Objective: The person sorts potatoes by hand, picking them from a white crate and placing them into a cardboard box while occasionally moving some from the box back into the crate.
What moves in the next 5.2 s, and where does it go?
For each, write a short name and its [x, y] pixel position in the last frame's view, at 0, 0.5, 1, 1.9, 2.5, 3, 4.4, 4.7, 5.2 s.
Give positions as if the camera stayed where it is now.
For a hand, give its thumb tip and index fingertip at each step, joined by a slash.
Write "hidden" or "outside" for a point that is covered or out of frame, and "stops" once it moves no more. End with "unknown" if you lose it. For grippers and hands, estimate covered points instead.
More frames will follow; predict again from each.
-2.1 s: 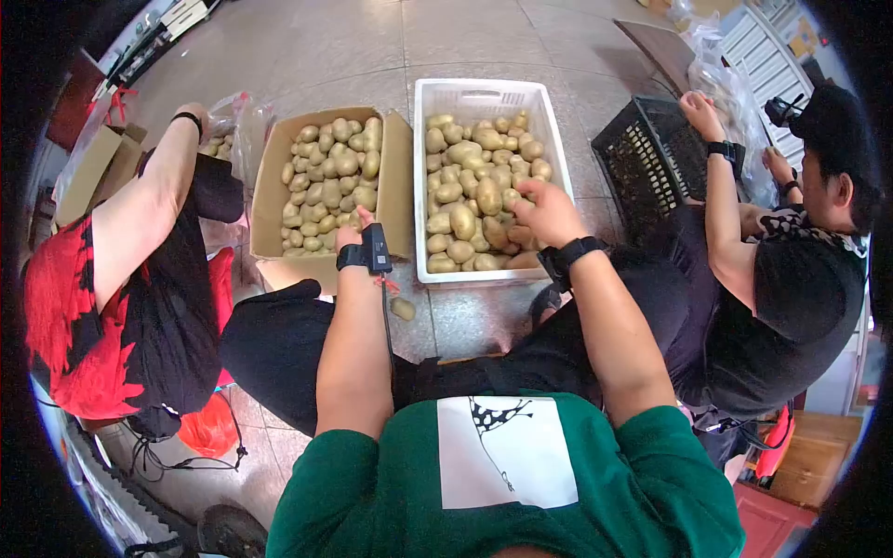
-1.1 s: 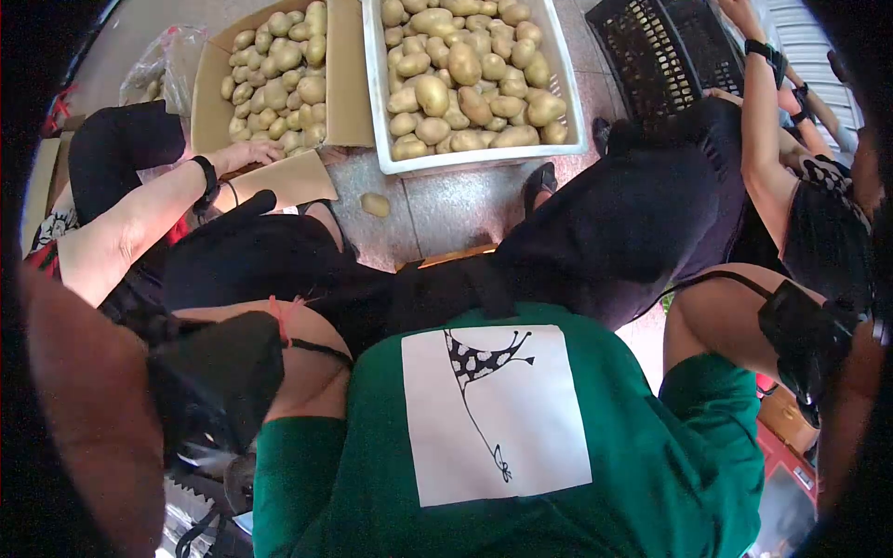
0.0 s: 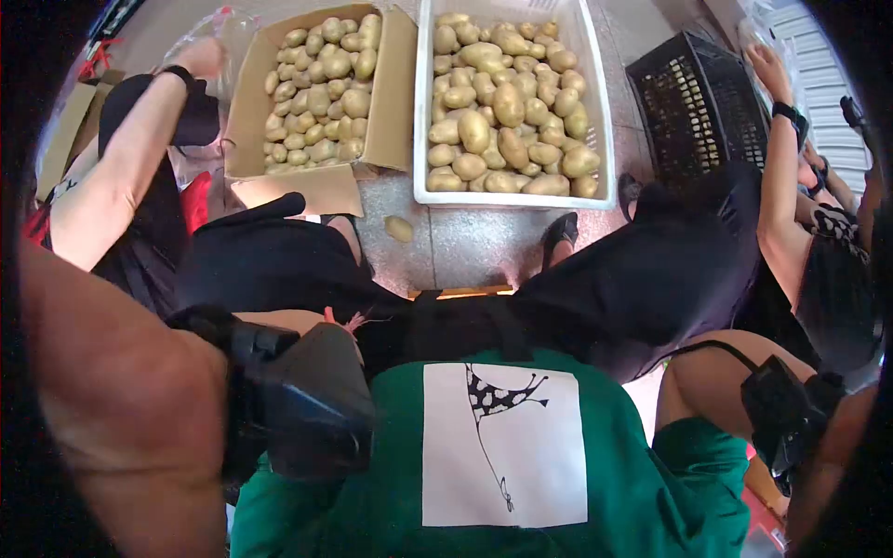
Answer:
round tan potato: hidden hidden hidden hidden [505, 133] [440, 113] [359, 128] [342, 132] [340, 132]
left hand: [237, 121]/[250, 117] outside [394, 83]/[405, 84] [455, 101]/[464, 101] [494, 110]/[517, 115] [435, 84]/[444, 87] [340, 118]/[345, 122] [335, 124]/[337, 125] [333, 131]/[341, 127]

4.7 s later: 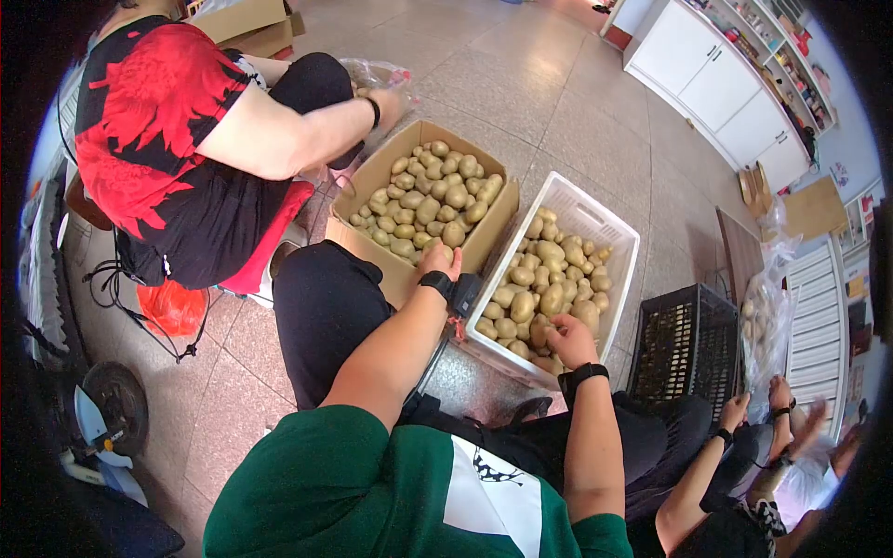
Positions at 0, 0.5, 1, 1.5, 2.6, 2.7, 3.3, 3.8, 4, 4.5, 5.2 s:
large tan potato: hidden hidden hidden [590, 315] [564, 304] [563, 301] [523, 277] [462, 249] [448, 247] [441, 245] [430, 244]
left hand: [438, 240]/[435, 240] [432, 243]/[435, 244] [456, 242]/[470, 246] [515, 267]/[519, 270] [530, 279]/[535, 286] [536, 282]/[541, 291] [524, 249]/[531, 260] [454, 225]/[461, 236] [437, 225]/[446, 233] [430, 230]/[440, 237] [413, 238]/[438, 240]
right hand: [550, 331]/[555, 322] [549, 334]/[554, 324] [550, 334]/[556, 324] [580, 320]/[585, 312] [554, 317]/[576, 296] [554, 312]/[575, 293] [555, 305]/[557, 298] [553, 311]/[555, 302] [549, 314]/[552, 306] [542, 316]/[547, 308] [539, 321]/[543, 313]

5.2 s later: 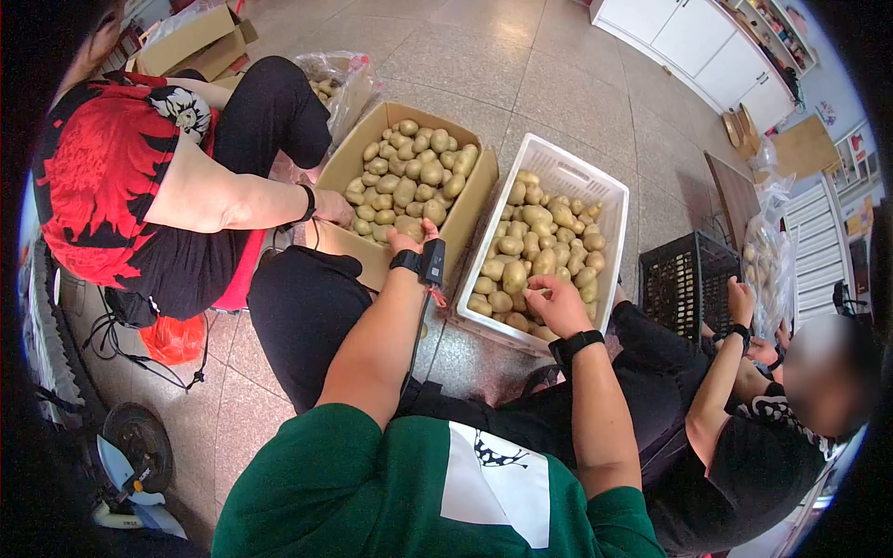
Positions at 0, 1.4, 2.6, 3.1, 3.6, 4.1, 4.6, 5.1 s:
large tan potato: [409, 229] [387, 236] hidden hidden hidden hidden hidden hidden
small tan potato: hidden hidden hidden hidden [542, 296] [524, 289] [503, 255] [449, 232]
left hand: [391, 225]/[417, 222] [445, 224]/[463, 226] [490, 228]/[500, 229] [498, 240]/[505, 243] [514, 257]/[521, 262] [529, 266]/[534, 273] [512, 238]/[510, 241] [447, 213]/[455, 221]
right hand: [530, 295]/[534, 285] [528, 300]/[534, 292] [546, 317]/[555, 305] [546, 315]/[548, 309] [543, 297]/[553, 284] [539, 292]/[544, 282] [544, 287]/[549, 280] [540, 293]/[545, 285]

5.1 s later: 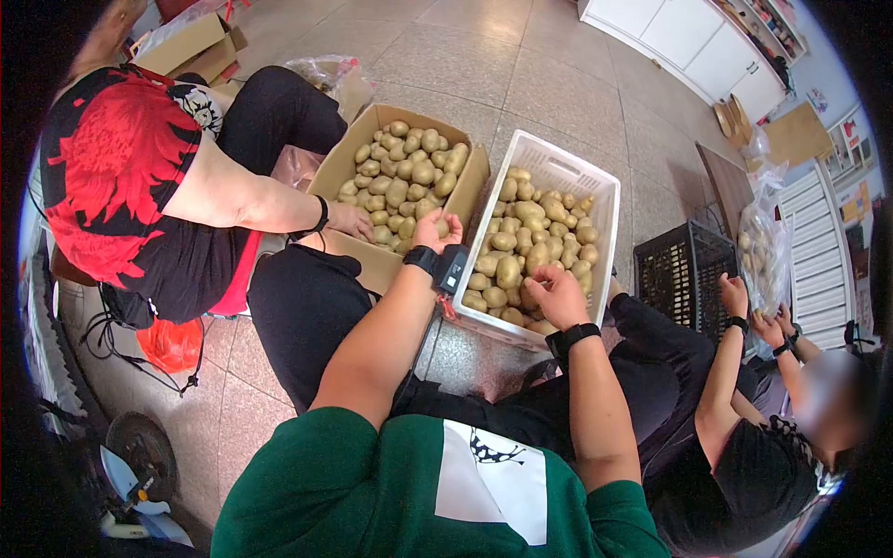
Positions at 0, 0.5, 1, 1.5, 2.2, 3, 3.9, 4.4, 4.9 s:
small tan potato: [441, 227] [406, 224] hidden hidden hidden hidden hidden hidden hidden
oval tan potato: hidden hidden hidden hidden hidden hidden hidden [540, 270] [516, 269]
left hand: [439, 209]/[447, 216] [395, 219]/[414, 223] [388, 225]/[413, 226] [388, 230]/[414, 225] [407, 227]/[411, 221] [474, 227]/[490, 230] [485, 243]/[496, 244] [507, 248]/[514, 253] [520, 246]/[526, 252]
right hand: [533, 283]/[538, 275] [529, 287]/[533, 279] [526, 290]/[530, 284] [525, 293]/[530, 286] [524, 296]/[530, 288] [556, 284]/[559, 281] [538, 314]/[544, 301] [536, 276]/[544, 262] [533, 271]/[536, 264]

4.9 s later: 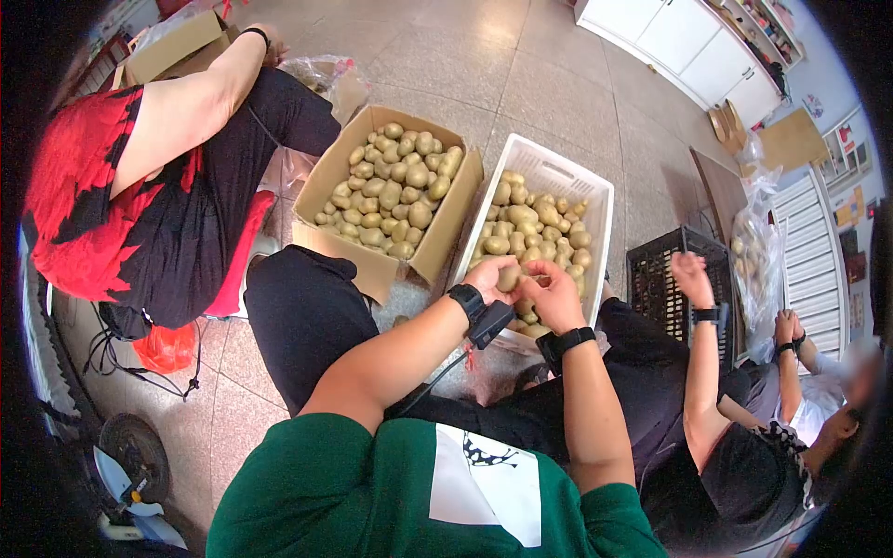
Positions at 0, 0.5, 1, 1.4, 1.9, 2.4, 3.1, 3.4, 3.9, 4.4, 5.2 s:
oval tan potato: [509, 278] [442, 232] [410, 237] [405, 238] hidden hidden hidden hidden hidden hidden hidden
small brownish potato: hidden hidden hidden hidden hidden hidden hidden hidden hidden [540, 276] [489, 257]
left hand: [514, 254]/[519, 260] [435, 209]/[445, 215] [393, 225]/[414, 230] [380, 232]/[418, 235] [394, 232]/[416, 229] [442, 233]/[462, 235] [446, 232]/[463, 232] [446, 232]/[463, 232] [464, 234]/[476, 237] [486, 248]/[494, 251] [494, 235]/[496, 243]
right hand: [526, 280]/[530, 272] [526, 285]/[530, 275] [519, 291]/[524, 284] [516, 295]/[521, 289] [517, 296]/[521, 289] [545, 277]/[547, 272] [581, 242]/[583, 239] [553, 283]/[559, 276] [538, 301]/[545, 286] [532, 285]/[544, 268] [519, 274]/[521, 266]

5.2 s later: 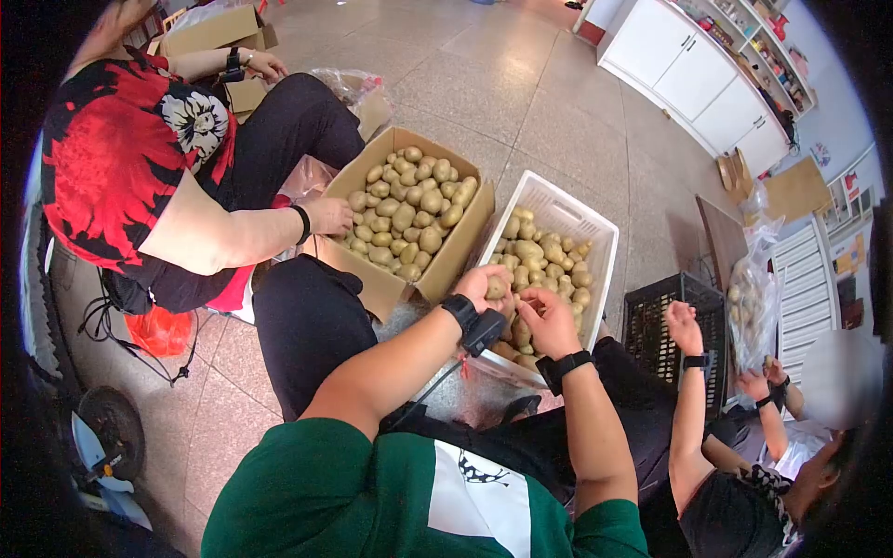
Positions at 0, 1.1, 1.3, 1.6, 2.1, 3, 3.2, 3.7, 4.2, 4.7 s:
oblong tan potato: hidden [535, 319] [535, 321] [534, 322] [526, 330] [525, 305] [512, 313] [480, 272] [429, 259] [410, 254]
left hand: [502, 266]/[503, 274] [406, 246]/[418, 257] [407, 251]/[419, 253] [432, 255]/[440, 255] [470, 262]/[475, 265] [514, 285]/[523, 293] [519, 286]/[528, 295] [481, 245]/[489, 258] [423, 236]/[426, 244] [392, 242]/[408, 248]
right hand: [523, 306]/[525, 299] [533, 328]/[544, 308] [533, 334]/[544, 308] [532, 335]/[543, 309] [524, 346]/[535, 319] [522, 307]/[531, 291] [525, 304]/[526, 296] [531, 303]/[530, 296] [531, 307]/[531, 301] [525, 313]/[526, 307]

